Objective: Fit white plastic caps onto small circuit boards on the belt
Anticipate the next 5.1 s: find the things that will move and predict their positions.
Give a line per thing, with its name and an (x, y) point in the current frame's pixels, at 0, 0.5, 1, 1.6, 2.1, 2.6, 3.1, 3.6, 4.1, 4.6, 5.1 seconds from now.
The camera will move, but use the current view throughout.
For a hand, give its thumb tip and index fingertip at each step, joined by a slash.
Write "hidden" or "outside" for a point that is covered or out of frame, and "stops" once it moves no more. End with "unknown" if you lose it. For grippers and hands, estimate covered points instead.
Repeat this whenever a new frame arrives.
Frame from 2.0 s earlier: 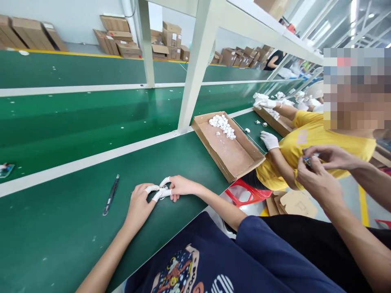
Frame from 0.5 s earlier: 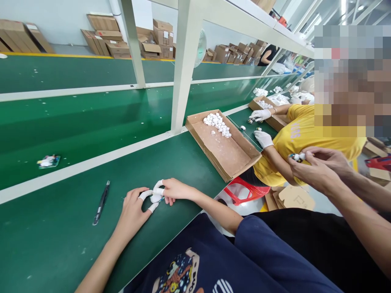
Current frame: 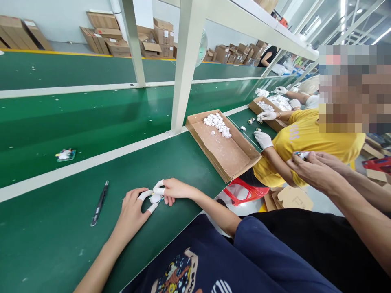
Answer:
right hand: (159, 193)/(157, 196) (162, 194)/(157, 196) (164, 195)/(160, 196) (162, 195)/(158, 195) (164, 195)/(159, 195) (164, 195)/(158, 195) (161, 191)/(162, 195) (168, 200)/(168, 199) (167, 199)/(166, 199) (165, 199)/(165, 198) (162, 201)/(167, 201)

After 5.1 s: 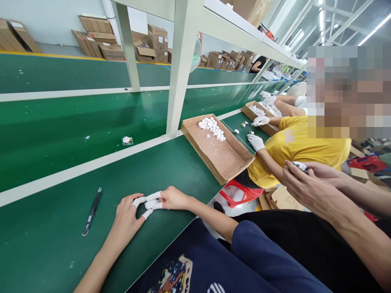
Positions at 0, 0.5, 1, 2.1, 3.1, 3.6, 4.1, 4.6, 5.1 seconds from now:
small green circuit board: (152, 204) (152, 202) (153, 201) (152, 206) (153, 189) (150, 196) (150, 196) (150, 196) (155, 202)
white plastic cap: (151, 204) (152, 201) (153, 200) (151, 203) (153, 187) (150, 194) (150, 194) (150, 194) (154, 201)
left hand: (148, 208)/(145, 199) (148, 207)/(145, 196) (148, 205)/(147, 195) (146, 211)/(147, 202) (146, 204)/(147, 190) (149, 202)/(146, 190) (147, 203)/(146, 191) (147, 202)/(146, 190) (152, 209)/(150, 195)
right hand: (158, 206)/(164, 206) (158, 205)/(164, 204) (160, 202)/(164, 202) (154, 203)/(152, 201) (158, 188)/(159, 195) (160, 195)/(164, 200) (157, 199)/(163, 200) (159, 198)/(163, 200) (158, 206)/(161, 205)

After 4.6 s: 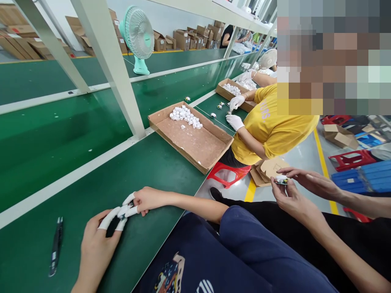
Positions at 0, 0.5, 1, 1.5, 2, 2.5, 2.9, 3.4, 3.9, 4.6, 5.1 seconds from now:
small green circuit board: (124, 213) (102, 234) (97, 248) (99, 251) (99, 251) (96, 251) (96, 252) (104, 254) (110, 252) (107, 257) (105, 259)
white plastic cap: (123, 212) (94, 237) (85, 256) (88, 259) (83, 260) (81, 259) (81, 259) (94, 259) (98, 261) (93, 270) (88, 271)
left hand: (121, 221)/(117, 209) (130, 226)/(123, 212) (129, 231)/(127, 229) (136, 232)/(131, 223) (137, 229)/(133, 218) (135, 228)/(134, 219) (134, 232)/(134, 219) (142, 234)/(136, 222) (143, 233)/(135, 223) (141, 234)/(135, 223) (135, 232)/(136, 226)
right hand: (135, 212)/(141, 212) (137, 220)/(141, 217) (144, 220)/(142, 219) (140, 226)/(139, 221) (137, 221)/(142, 224) (134, 222)/(137, 218) (136, 221)/(137, 218) (141, 228)/(140, 225) (147, 222)/(144, 220) (136, 226)/(140, 220) (143, 227)/(148, 222)

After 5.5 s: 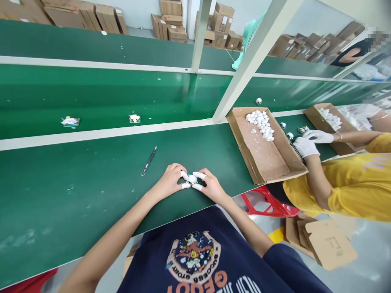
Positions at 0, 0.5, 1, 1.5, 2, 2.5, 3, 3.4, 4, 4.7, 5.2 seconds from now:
small green circuit board: (191, 179) (176, 187) (180, 175) (167, 101) (209, 117) stops
small green circuit board: (134, 119) (134, 119) (134, 119) (134, 119) (166, 139) (181, 165) (183, 168) (183, 173) (184, 172) (183, 174) (185, 179)
white plastic cap: (192, 178) (170, 187) (174, 174) (192, 145) (209, 116) stops
left hand: (189, 183)/(186, 180) (185, 185)/(187, 185) (177, 176)/(179, 176) (161, 165)/(163, 157) (150, 161)/(156, 152) (157, 156)/(158, 152) (183, 174)/(183, 163) (183, 178)/(184, 168) (182, 176)/(179, 180) (180, 175)/(183, 174) (181, 181)/(180, 183)
right hand: (194, 185)/(193, 174) (191, 185)/(188, 178) (187, 173)/(183, 162) (168, 110)/(169, 105) (168, 145)/(168, 144) (243, 127)/(245, 122) (257, 130)/(257, 129) (189, 173)/(188, 173) (186, 175)/(185, 171) (181, 175)/(185, 170) (189, 177)/(190, 169)

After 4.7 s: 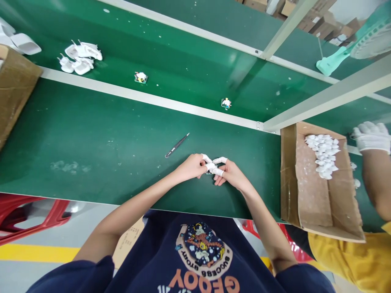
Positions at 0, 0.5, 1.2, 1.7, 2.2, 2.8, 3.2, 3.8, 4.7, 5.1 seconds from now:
small green circuit board: (210, 168) (211, 175) (209, 178) (208, 178) (211, 175) stops
white plastic cap: (211, 167) (211, 173) (209, 177) (208, 177) (212, 175) stops
left hand: (207, 168)/(209, 169) (206, 175)/(205, 177) (203, 180)/(202, 186) (200, 181)/(200, 185) (204, 181)/(211, 166) (210, 179)/(211, 171) stops
right hand: (210, 170)/(213, 165) (216, 176)/(218, 166) (210, 182)/(208, 171) (211, 180)/(207, 172) (216, 179)/(213, 170) (211, 178)/(212, 171) (211, 172)/(218, 157) (216, 171)/(218, 157) (215, 170)/(218, 156) (214, 178)/(218, 162)

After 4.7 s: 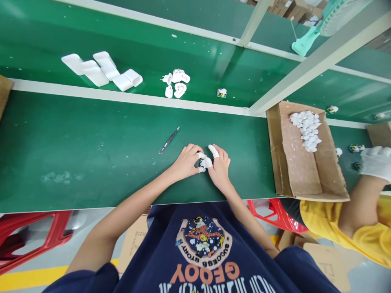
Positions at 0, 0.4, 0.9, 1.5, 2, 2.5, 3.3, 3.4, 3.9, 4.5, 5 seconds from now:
small green circuit board: (205, 164) (206, 165) (206, 165) (208, 163) (206, 163) (204, 163) (204, 164) (204, 164) (206, 164) (193, 121) (165, 83)
white plastic cap: (206, 163) (208, 164) (207, 164) (208, 163) (207, 162) (205, 162) (205, 164) (205, 164) (206, 163) (194, 119) (165, 82)
left hand: (204, 169)/(205, 160) (204, 170)/(206, 159) (204, 169)/(206, 160) (206, 169)/(205, 160) (205, 169)/(206, 160) (205, 168)/(206, 160) (204, 172)/(206, 159) (204, 170)/(204, 161) (203, 169)/(203, 161) (180, 139)/(183, 135) (181, 142)/(184, 139)
right hand: (209, 160)/(210, 146) (208, 168)/(210, 151) (208, 168)/(207, 160) (213, 174)/(210, 162) (207, 177)/(211, 160) (206, 177)/(207, 161) (207, 168)/(205, 158) (205, 167)/(203, 160) (207, 163)/(205, 159) (189, 129)/(189, 120) (167, 90)/(168, 87)

